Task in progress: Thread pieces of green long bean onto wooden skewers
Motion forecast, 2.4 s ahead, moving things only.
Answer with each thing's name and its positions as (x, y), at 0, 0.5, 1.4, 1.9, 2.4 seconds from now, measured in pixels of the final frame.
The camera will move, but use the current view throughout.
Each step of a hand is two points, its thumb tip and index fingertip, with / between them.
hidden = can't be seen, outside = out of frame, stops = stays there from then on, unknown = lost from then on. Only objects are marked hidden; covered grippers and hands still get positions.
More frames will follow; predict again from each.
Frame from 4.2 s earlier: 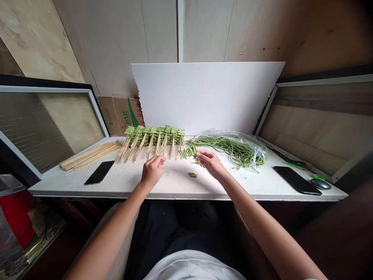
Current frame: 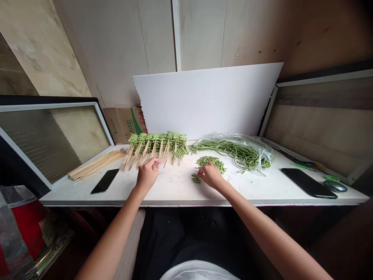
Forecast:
wooden skewer with green bean pieces: (179, 153) (186, 152) (187, 154) stops
right hand: (200, 173)/(198, 175) (207, 150)/(206, 150) (208, 148)/(205, 148) (207, 150)/(203, 150) (205, 151)/(202, 151)

